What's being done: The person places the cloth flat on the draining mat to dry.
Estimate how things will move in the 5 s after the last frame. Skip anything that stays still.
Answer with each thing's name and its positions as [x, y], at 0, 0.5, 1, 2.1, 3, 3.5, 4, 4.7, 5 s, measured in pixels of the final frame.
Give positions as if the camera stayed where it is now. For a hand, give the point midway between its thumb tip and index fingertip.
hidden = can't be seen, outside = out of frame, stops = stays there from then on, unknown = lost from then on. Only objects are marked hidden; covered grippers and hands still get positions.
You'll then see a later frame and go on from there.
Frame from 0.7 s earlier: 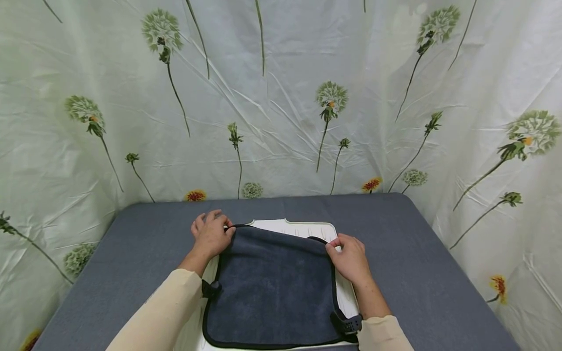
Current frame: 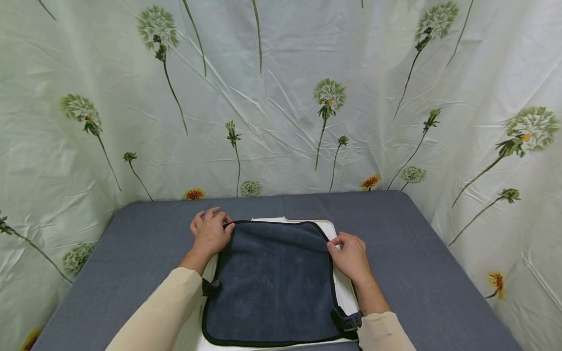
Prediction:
left hand: [228, 227] [229, 228] [225, 230] [219, 235] [213, 238] [210, 238] [209, 239] [209, 246] [211, 254]
right hand: [328, 248] [328, 249] [331, 249] [324, 232] [319, 230] [315, 228] [317, 229] [314, 243] [314, 250]

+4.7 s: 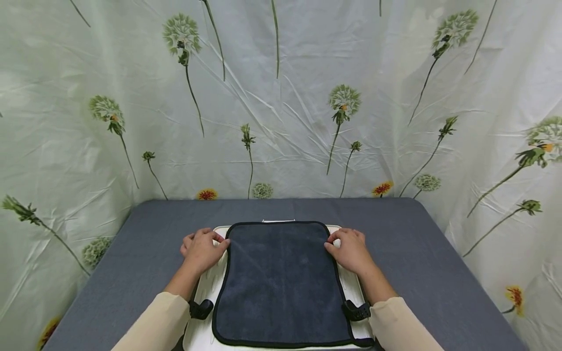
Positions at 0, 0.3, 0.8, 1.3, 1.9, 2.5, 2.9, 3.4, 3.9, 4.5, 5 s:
left hand: [221, 246] [223, 254] [222, 274] [220, 288] [216, 307] [213, 320] [212, 320] [207, 323] stops
right hand: [325, 247] [325, 254] [334, 276] [340, 290] [342, 307] [344, 323] stops

